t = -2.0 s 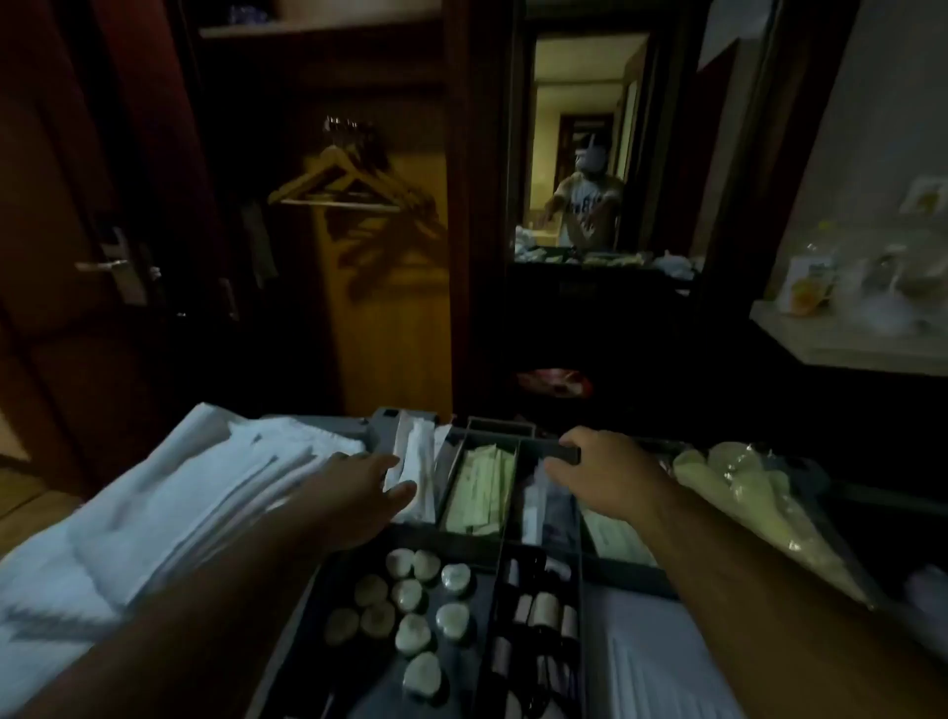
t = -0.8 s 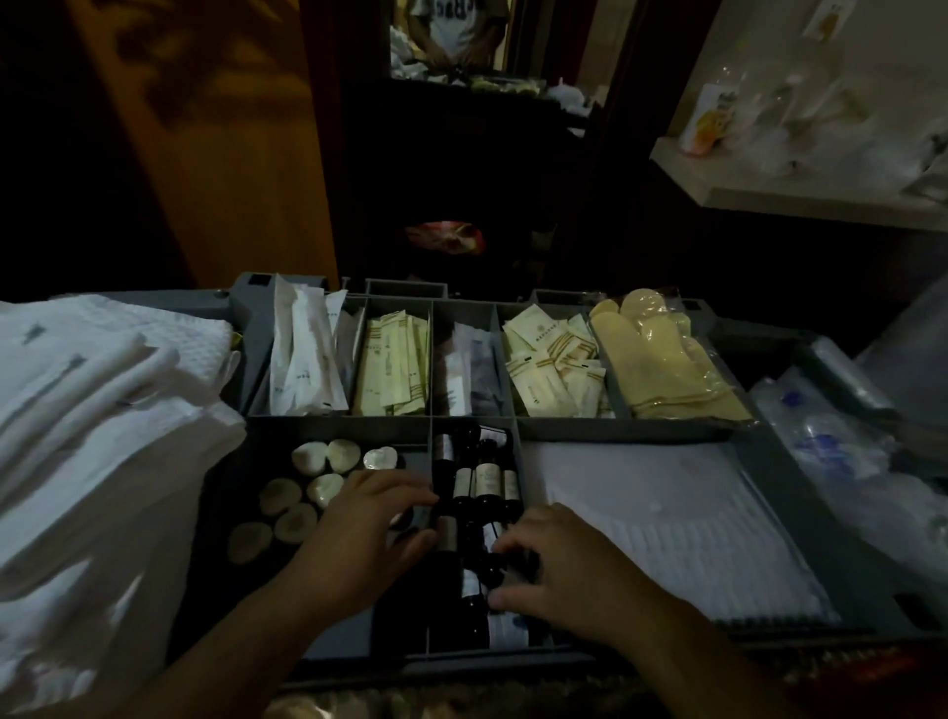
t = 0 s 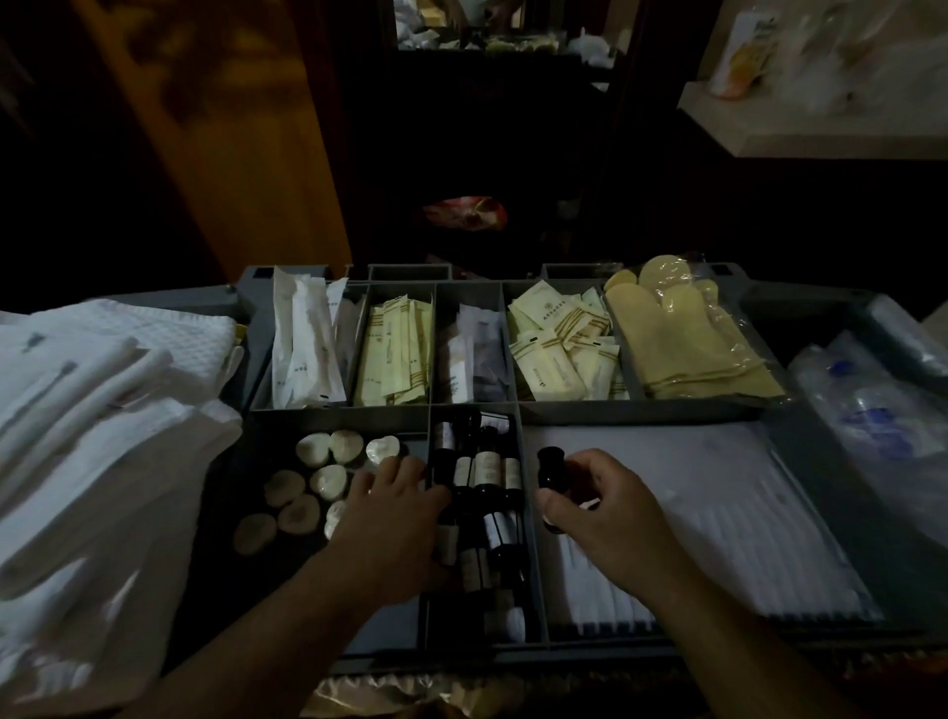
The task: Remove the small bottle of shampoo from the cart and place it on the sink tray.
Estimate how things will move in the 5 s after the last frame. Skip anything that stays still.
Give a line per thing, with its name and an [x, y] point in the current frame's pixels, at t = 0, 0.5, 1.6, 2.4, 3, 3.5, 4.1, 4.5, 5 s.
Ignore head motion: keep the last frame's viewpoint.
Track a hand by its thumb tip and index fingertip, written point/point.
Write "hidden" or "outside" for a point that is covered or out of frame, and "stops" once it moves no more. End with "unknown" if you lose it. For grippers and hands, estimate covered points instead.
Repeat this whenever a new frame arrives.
small dark bottle with white label: [446, 543] [416, 505] [409, 518] [327, 488] [319, 501] [328, 496] [339, 495] [306, 492] [245, 468]
small dark bottle with white label: [554, 488] [547, 488] [484, 488] [351, 486] [337, 495] [350, 494] [354, 489] [321, 487] [267, 459]
small dark bottle with white label: [474, 569] [474, 569] [474, 569] [474, 569] [463, 530] [508, 429] [458, 466] [459, 459] [421, 391]
small dark bottle with cream label: [487, 468] [487, 468] [487, 468] [487, 468] [487, 468] [487, 468] [472, 474] [461, 478] [405, 411]
left hand: [461, 567]/[456, 482] [444, 504]/[426, 502] [402, 484]/[442, 478] [308, 473]/[352, 445] [297, 482]/[344, 458] [306, 478]/[356, 454] [315, 469]/[370, 452] [278, 476]/[340, 454] [213, 458]/[272, 423]
right hand: [539, 493]/[550, 481] [533, 494]/[541, 482] [493, 521]/[482, 498] [452, 538]/[488, 568] [458, 539]/[467, 586] [500, 444]/[487, 440] [421, 460]/[463, 475] [428, 466]/[443, 474] [421, 383]/[394, 389]

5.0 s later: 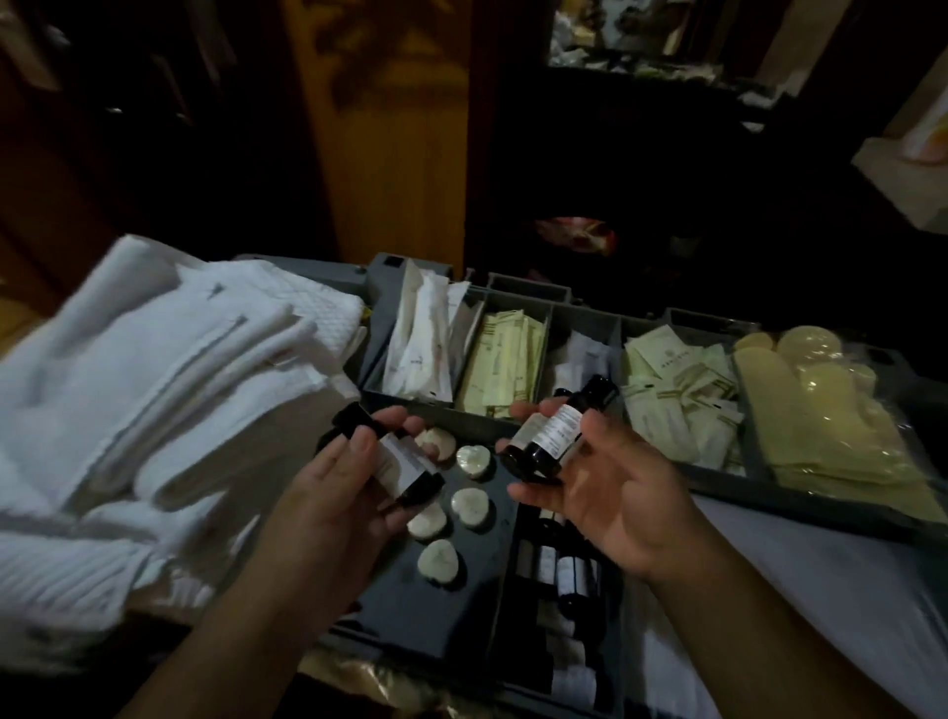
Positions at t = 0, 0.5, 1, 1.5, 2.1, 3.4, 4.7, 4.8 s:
small dark bottle with white label: [391, 460] [196, 693] outside hidden hidden hidden hidden hidden
small dark bottle with white label: [413, 457] [227, 667] outside hidden hidden hidden hidden hidden
small dark bottle with white label: [564, 427] [377, 538] outside hidden hidden hidden hidden hidden
small dark bottle with cream label: [530, 437] [347, 560] outside hidden hidden hidden hidden hidden
left hand: [380, 449]/[412, 418] [146, 698]/[213, 604] unknown
right hand: [575, 422]/[530, 414] [382, 531]/[340, 522] outside unknown

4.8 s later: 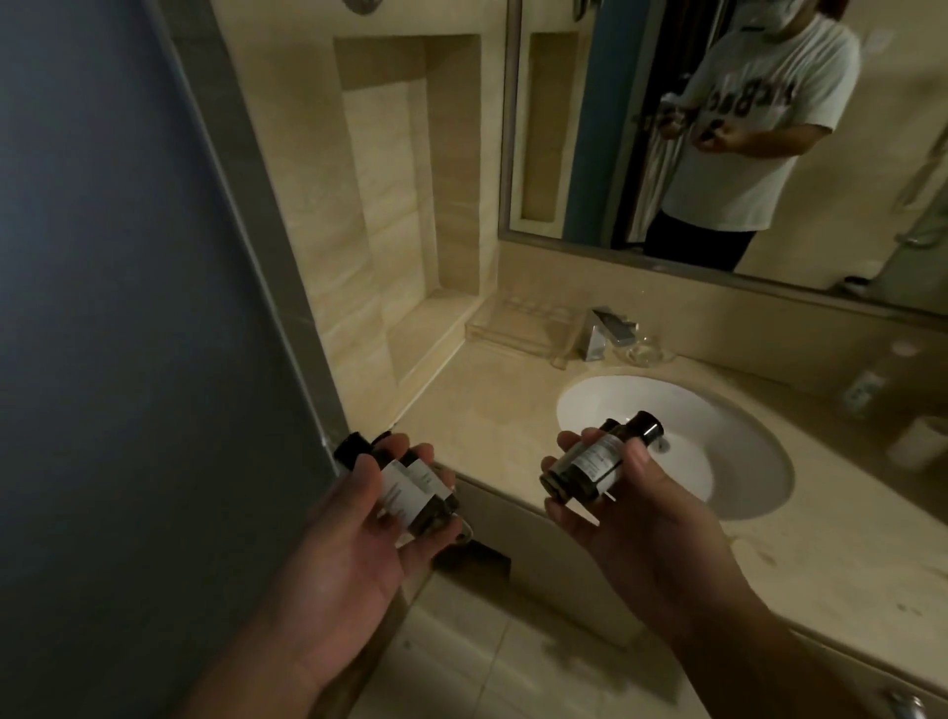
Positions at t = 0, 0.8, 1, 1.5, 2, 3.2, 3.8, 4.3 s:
small dark bottle with white label: [396, 489] [481, 253] [515, 246] [548, 230] [544, 228] [533, 276] [533, 284] [530, 287]
small dark bottle with white label: [425, 477] [499, 279] [524, 272] [542, 254] [542, 249] [520, 281] stops
small dark bottle with white label: [604, 458] [599, 282] [621, 274] [628, 266] [616, 255] [586, 272] stops
small dark bottle with cream label: [575, 458] [581, 282] [604, 275] [614, 270] [604, 258] [579, 274] stops
left hand: [381, 488]/[415, 448] [477, 251]/[500, 269] [511, 242]/[524, 262] [543, 228]/[542, 244] [537, 230]/[545, 236] [537, 285]/[535, 281] [539, 292]/[534, 293] [535, 294]/[531, 292]
right hand: [621, 441]/[574, 439] [608, 266]/[586, 283] [628, 257]/[606, 276] [637, 260]/[620, 256] [621, 235]/[603, 263] [589, 259]/[577, 279] [589, 270]/[577, 278] [587, 259]/[574, 279]

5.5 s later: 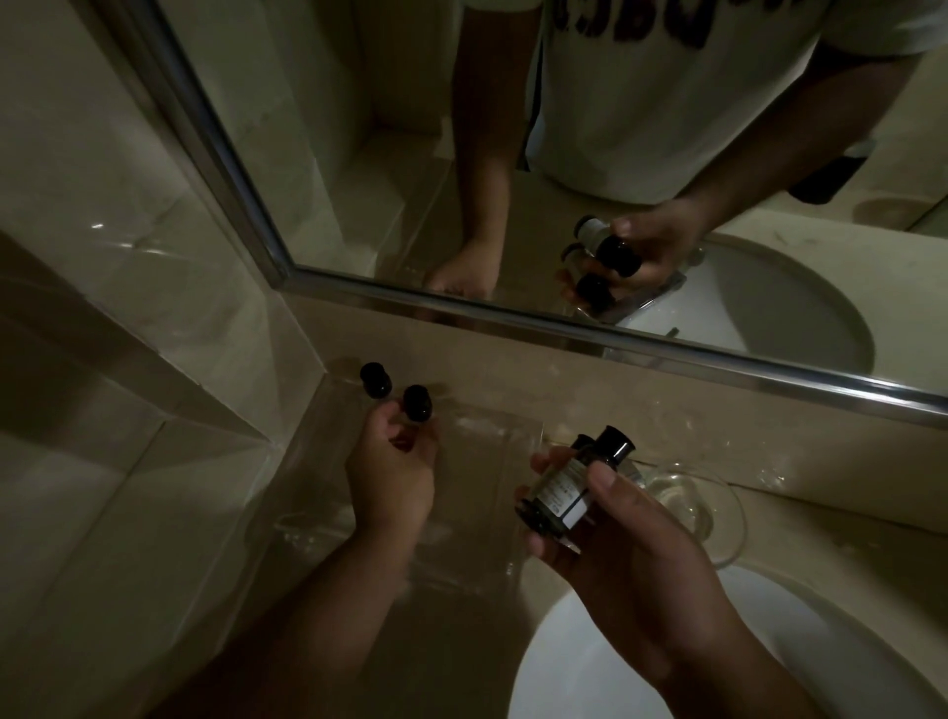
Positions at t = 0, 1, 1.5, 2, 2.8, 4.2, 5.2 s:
small dark bottle with white label: [572, 486] [580, 548] [530, 637] [424, 483] [451, 438] [460, 409] [463, 409]
small dark bottle with cream label: [551, 483] [560, 609] [589, 626] [617, 642] [608, 541] [623, 534] [412, 710]
left hand: [430, 419]/[408, 404] [517, 587]/[504, 544] [521, 710]/[525, 630] [434, 531]/[438, 520] [476, 446]/[464, 433] [475, 436]/[456, 413] [425, 640]/[437, 590]
right hand: [592, 480]/[540, 458] [586, 546]/[552, 523] [551, 698]/[494, 644] [611, 569]/[580, 563] [610, 552]/[604, 471] [626, 549]/[633, 461] [460, 683]/[487, 606]

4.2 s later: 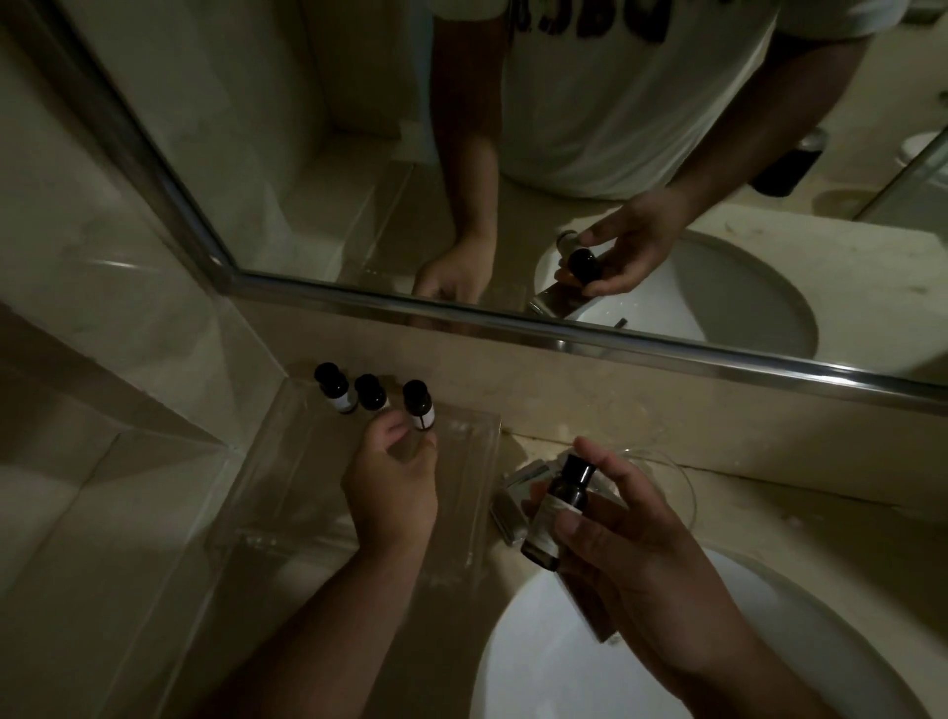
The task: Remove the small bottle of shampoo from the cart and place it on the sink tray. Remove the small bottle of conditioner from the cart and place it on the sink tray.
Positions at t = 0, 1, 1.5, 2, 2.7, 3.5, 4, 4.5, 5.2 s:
small dark bottle with cream label: [557, 513] [330, 682] [267, 480] [308, 427] [304, 435] [192, 677] hidden hidden hidden
left hand: [433, 432]/[413, 409] [356, 621]/[370, 574] [295, 464]/[289, 439] [322, 420]/[317, 400] [333, 437]/[312, 408] [465, 504]/[397, 312] unknown
right hand: [562, 528]/[572, 445] [390, 660]/[424, 588] [484, 514]/[481, 514] [479, 482]/[479, 471] [493, 489]/[491, 478] [862, 621]/[817, 598] unknown

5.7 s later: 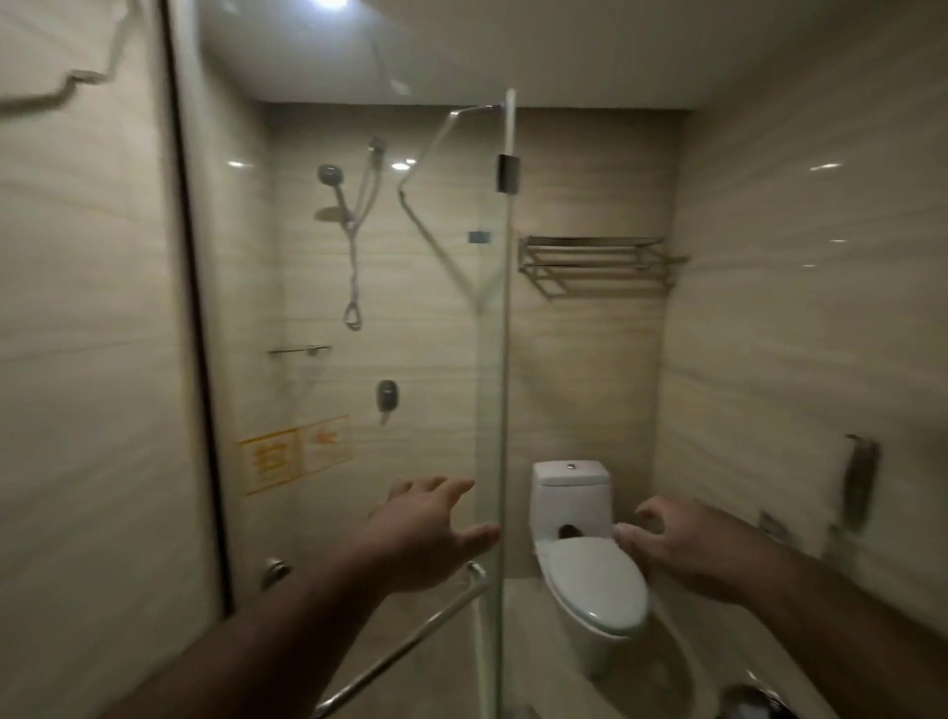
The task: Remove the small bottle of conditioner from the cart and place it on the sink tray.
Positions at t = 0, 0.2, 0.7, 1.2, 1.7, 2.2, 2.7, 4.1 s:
left hand: [503, 523]/[476, 471] [643, 523]/[607, 471] [912, 547]/[879, 499] outside outside unknown
right hand: [609, 521]/[635, 509] [767, 538]/[797, 547] outside unknown

